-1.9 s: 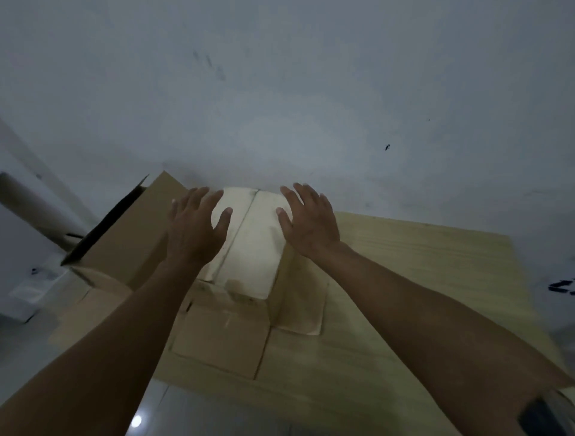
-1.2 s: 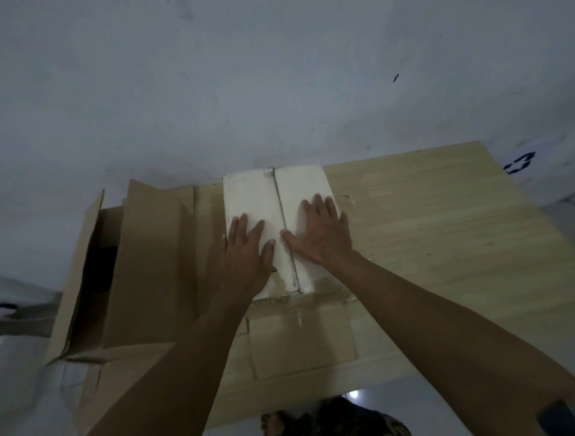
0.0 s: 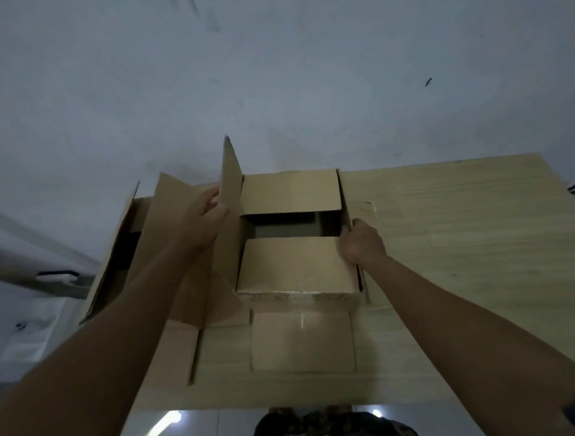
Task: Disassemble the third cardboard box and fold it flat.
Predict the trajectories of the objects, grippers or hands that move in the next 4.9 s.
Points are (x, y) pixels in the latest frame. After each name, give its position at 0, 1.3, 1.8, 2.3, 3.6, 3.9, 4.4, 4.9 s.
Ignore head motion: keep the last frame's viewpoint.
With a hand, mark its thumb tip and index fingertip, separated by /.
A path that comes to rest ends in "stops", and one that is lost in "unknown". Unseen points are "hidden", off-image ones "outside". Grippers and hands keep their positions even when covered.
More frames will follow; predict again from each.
brown and white PICO cardboard box: (291, 238) (288, 238) (277, 238) (289, 251) (303, 241) (304, 242) (304, 253) (351, 216)
left hand: (225, 204)/(238, 191) (275, 215)/(278, 193) (264, 144)/(270, 130) (279, 181)/(277, 172) (422, 222)/(344, 198) (397, 197)/(354, 193) (346, 186)/(339, 182) (279, 99)/(271, 105)
right hand: (346, 224)/(351, 230) (295, 216)/(313, 235) (261, 272)/(295, 288) (268, 278)/(302, 304) (411, 257)/(409, 248) (408, 248)/(394, 257) (388, 261)/(390, 265) (487, 189)/(481, 202)

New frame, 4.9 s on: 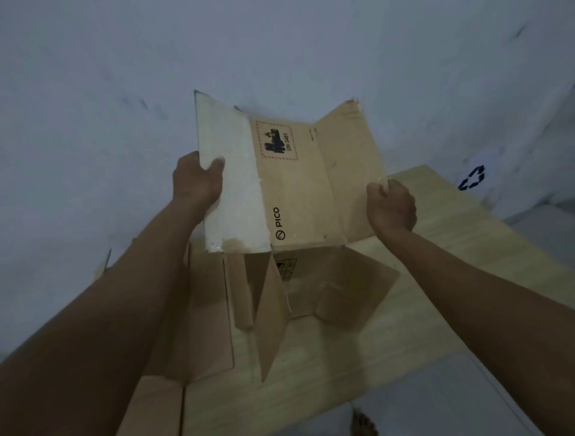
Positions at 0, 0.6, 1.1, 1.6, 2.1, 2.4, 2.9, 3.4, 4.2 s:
brown and white PICO cardboard box: (292, 225) (304, 285) (312, 313) (310, 305) (309, 304) (310, 304) (305, 299) (306, 302) (377, 290)
left hand: (220, 153)/(216, 159) (231, 260)/(225, 265) (259, 339)/(250, 342) (264, 315)/(235, 323) (265, 276)/(230, 304) (265, 275)/(237, 290) (252, 274)/(233, 275) (253, 266)/(235, 266) (316, 248)/(300, 249)
right hand: (375, 185)/(378, 196) (387, 252)/(395, 261) (396, 318)/(400, 310) (368, 285)/(380, 282) (336, 254)/(361, 255) (334, 254)/(358, 253) (330, 244)/(343, 251) (338, 245)/(345, 245) (420, 230)/(425, 234)

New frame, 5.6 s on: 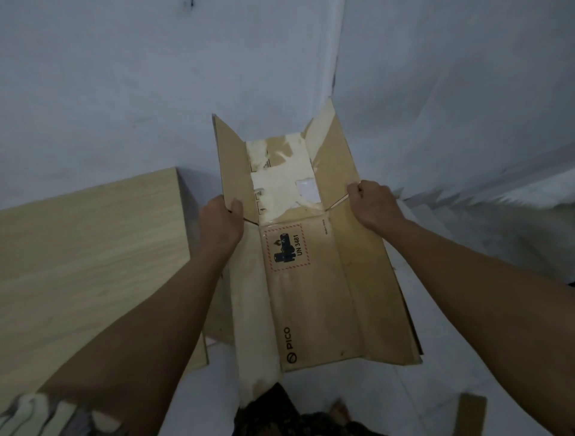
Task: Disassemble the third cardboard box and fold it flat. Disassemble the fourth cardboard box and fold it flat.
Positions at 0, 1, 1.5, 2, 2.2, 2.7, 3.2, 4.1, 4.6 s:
brown and white PICO cardboard box: (299, 247) (299, 268) (284, 280) (284, 285) (284, 286) (285, 278) (285, 278) hidden hidden
left hand: (235, 197)/(235, 208) (265, 253)/(263, 259) (254, 269)/(251, 274) (253, 273)/(241, 270) (260, 273)/(247, 270) (266, 253)/(261, 251) (183, 156)/(170, 145) outside outside
right hand: (350, 181)/(354, 203) (324, 240)/(326, 249) (306, 257)/(307, 263) (303, 261)/(312, 254) (296, 264)/(300, 255) (287, 245)/(287, 238) (220, 145)/(217, 133) outside outside

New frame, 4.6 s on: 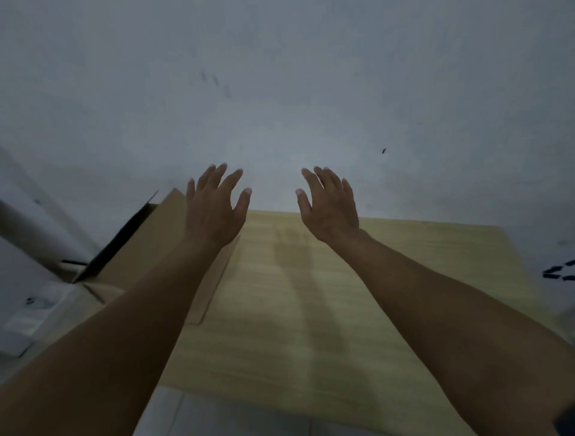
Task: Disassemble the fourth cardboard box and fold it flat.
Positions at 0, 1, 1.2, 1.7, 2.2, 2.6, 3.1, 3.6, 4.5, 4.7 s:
brown cardboard box with green Rio print: (148, 256) (146, 257) (154, 256) (164, 257) (161, 257) (168, 262) (177, 269) (166, 262) (155, 260) (166, 264)
left hand: (246, 191)/(238, 171) (113, 223)/(115, 211) (122, 228)/(122, 218) (122, 226)/(117, 224) (104, 212)/(113, 210) (105, 220)/(85, 201) (129, 235)/(133, 240) (143, 230)/(151, 212) (166, 201)/(166, 171) (172, 214)/(182, 197)
right hand: (303, 191)/(307, 172) (125, 218)/(150, 208) (133, 227)/(153, 212) (172, 239)/(199, 218) (176, 248)/(208, 247) (182, 249)/(200, 253) (179, 248)/(198, 248) (134, 238)/(146, 253) (70, 267)/(101, 290) (72, 273)/(106, 294)

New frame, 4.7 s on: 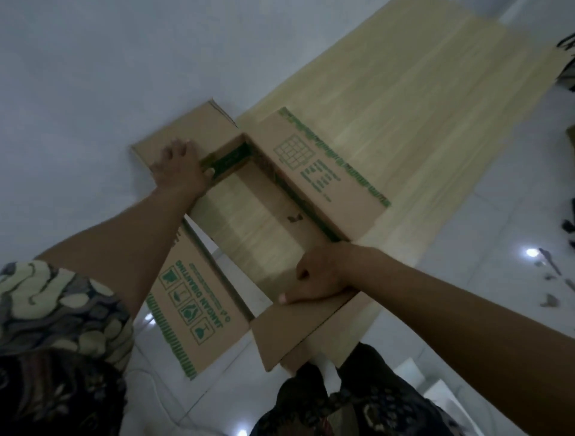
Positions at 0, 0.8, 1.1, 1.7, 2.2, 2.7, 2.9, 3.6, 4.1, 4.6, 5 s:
brown cardboard box with green Rio print: (256, 229) (258, 239) (264, 238) (289, 227) (286, 233) (329, 182) (351, 102) (383, 152) (360, 189) (341, 189) (327, 189)
left hand: (211, 171)/(190, 144) (241, 173)/(218, 157) (320, 156)/(281, 158) (317, 151)/(295, 160) (292, 159)/(286, 161) (281, 47)/(280, 61) outside (326, 165)/(318, 164) (340, 227)/(326, 230) (300, 201)/(280, 224) (266, 176)/(251, 214)
right hand: (278, 297)/(303, 282) (300, 246)/(314, 254) (363, 187)/(385, 166) (369, 174)/(357, 188) (346, 195)/(348, 209) (402, 79)/(389, 86) outside (450, 86)/(440, 96) (424, 158)/(421, 161) (376, 144)/(379, 144) (326, 123)/(348, 128)

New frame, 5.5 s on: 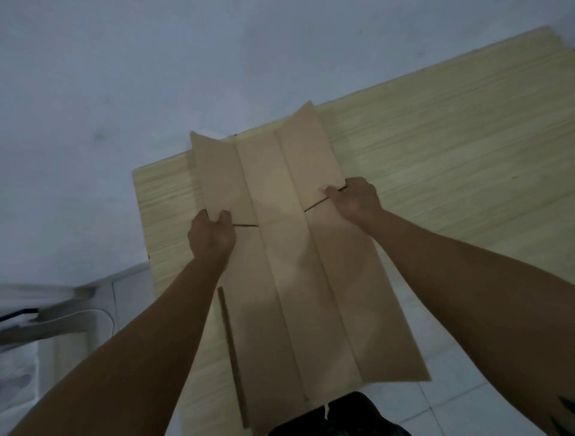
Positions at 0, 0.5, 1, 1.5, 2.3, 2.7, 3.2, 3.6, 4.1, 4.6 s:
brown cardboard box with green Rio print: (289, 252) (353, 226) outside outside outside outside outside outside (514, 196) (502, 191)
left hand: (226, 207)/(217, 215) (285, 149)/(277, 160) outside outside outside outside outside (554, 158)/(537, 167) (487, 181)/(481, 186) (481, 179)/(470, 174)
right hand: (322, 184)/(334, 193) (417, 136)/(428, 145) outside outside outside outside outside outside (527, 167)/(526, 169) (510, 166)/(512, 156)

